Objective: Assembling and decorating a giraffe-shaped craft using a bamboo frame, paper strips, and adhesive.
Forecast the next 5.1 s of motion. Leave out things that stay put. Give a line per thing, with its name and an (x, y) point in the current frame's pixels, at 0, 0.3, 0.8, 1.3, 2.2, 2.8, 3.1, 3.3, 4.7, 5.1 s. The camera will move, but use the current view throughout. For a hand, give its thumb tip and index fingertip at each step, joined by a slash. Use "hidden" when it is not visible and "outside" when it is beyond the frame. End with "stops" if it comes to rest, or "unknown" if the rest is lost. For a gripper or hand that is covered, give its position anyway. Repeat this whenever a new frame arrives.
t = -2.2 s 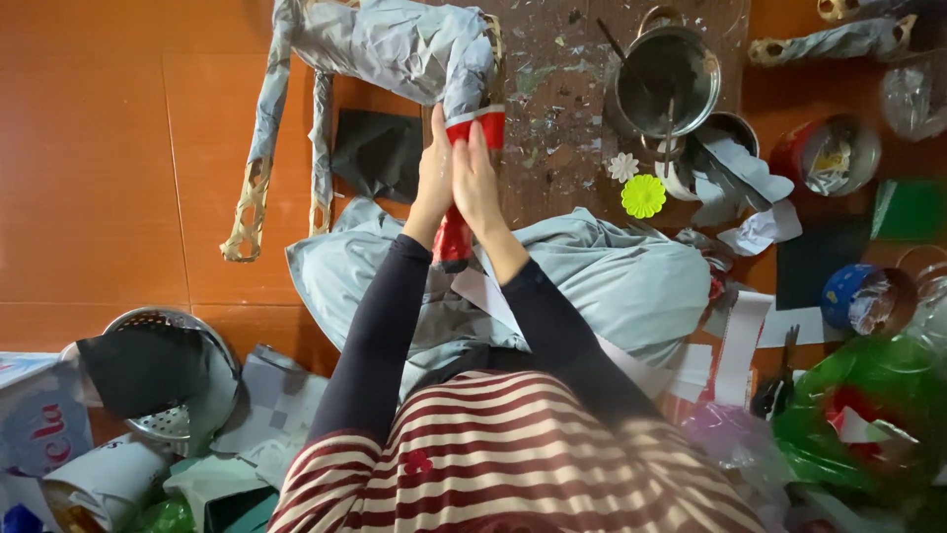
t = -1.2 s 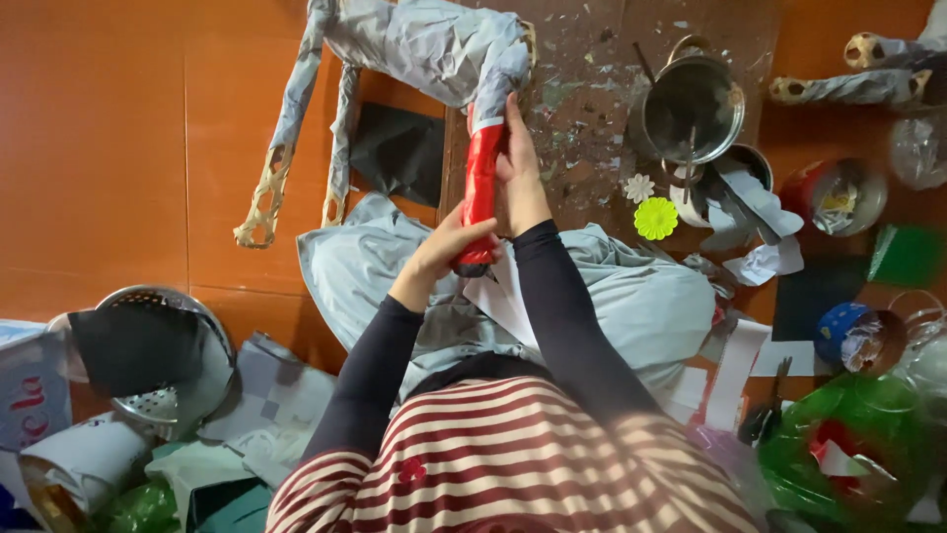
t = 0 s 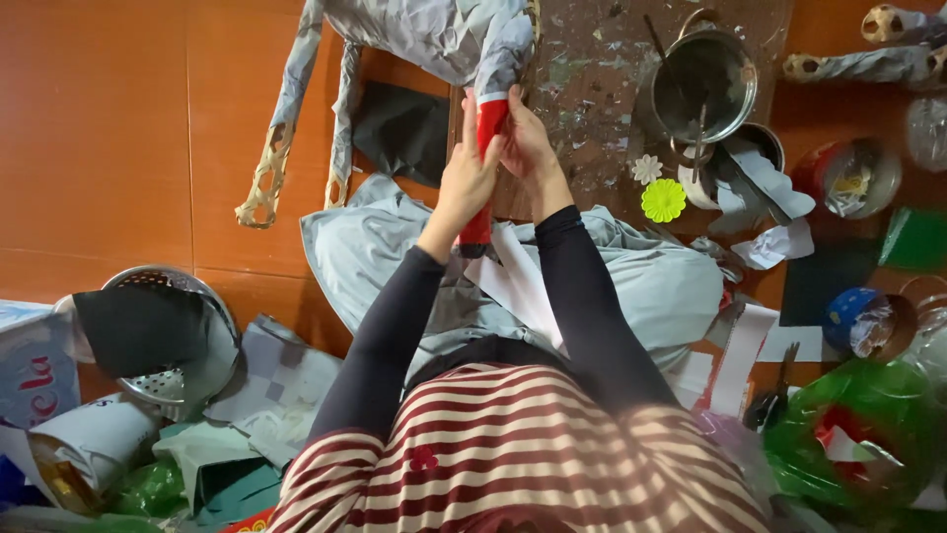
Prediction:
paper-covered bamboo giraffe frame: (422, 30) (425, 27) (436, 32) (433, 40) (606, 67) outside stops
black paper sheet: (400, 133) (400, 133) (400, 133) (400, 133) (400, 133) (400, 133) (367, 125) (394, 154) (431, 195) (409, 171)
left hand: (500, 146)/(464, 98) (501, 149)/(472, 99) (488, 201)/(469, 167) (420, 195)/(423, 178) (416, 180)/(408, 164) (373, 134)/(330, 130) (376, 148)/(358, 145) (423, 205)/(413, 198) (405, 194)/(427, 187) (402, 178)/(436, 176)
right hand: (518, 84)/(476, 87) (513, 82)/(474, 89) (512, 98)/(479, 104) (506, 126)/(479, 125) (683, 122)/(655, 112) (590, 210)/(591, 214) (524, 234)/(517, 237) (460, 228)/(455, 208) (485, 194)/(479, 184) (463, 215)/(451, 179)

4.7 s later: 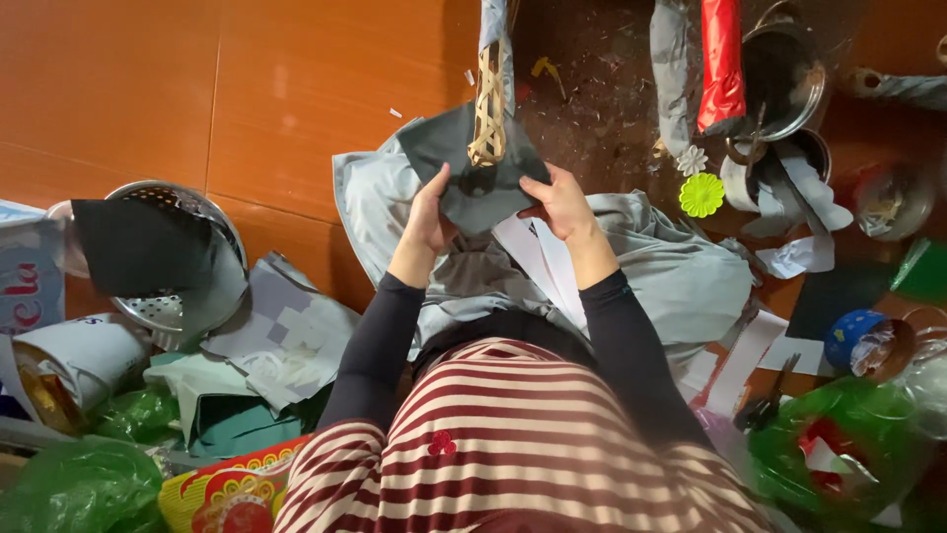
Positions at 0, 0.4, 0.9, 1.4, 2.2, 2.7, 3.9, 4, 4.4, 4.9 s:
paper-covered bamboo giraffe frame: (669, 18) (669, 18) (669, 18) outside (588, 0) (641, 42) outside outside outside outside
black paper sheet: (473, 170) (462, 143) (457, 137) (466, 163) (485, 172) (474, 172) (465, 177) (464, 173) (464, 176) (467, 182)
red paper strip with white back: (558, 269) (558, 269) (558, 269) (558, 269) (558, 269) (558, 269) (583, 264) (643, 248) (788, 229) (745, 228)
left hand: (443, 165)/(464, 161) (443, 148)/(478, 151) (472, 149)/(463, 140) (470, 141)/(444, 129) (495, 147)/(469, 103) (496, 141)/(477, 111) (488, 144)/(482, 127) (486, 146)/(483, 125) (483, 141)/(480, 132) (487, 150)/(485, 145)
right hand: (526, 177)/(519, 165) (508, 197)/(504, 157) (497, 123)/(504, 131) (483, 149)/(487, 153) (501, 212)/(496, 200) (492, 170)/(493, 151) (577, 229)/(579, 222) (643, 207)/(641, 200) (779, 90)/(779, 88) (711, 86)/(712, 80)

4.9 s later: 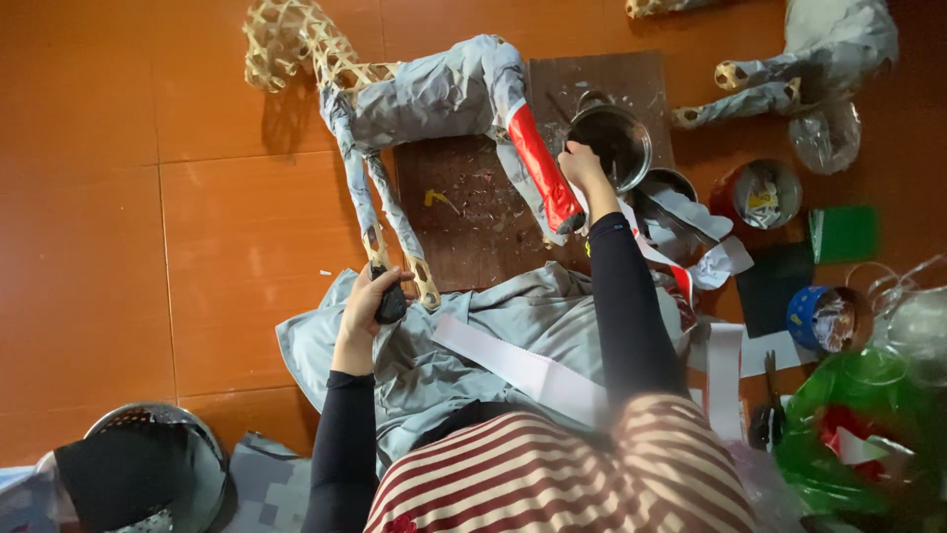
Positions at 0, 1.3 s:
paper-covered bamboo giraffe frame: (422, 101) (417, 80)
red paper strip with white back: (645, 247) (620, 215)
right hand: (565, 155)/(567, 150) (475, 90)/(483, 75)

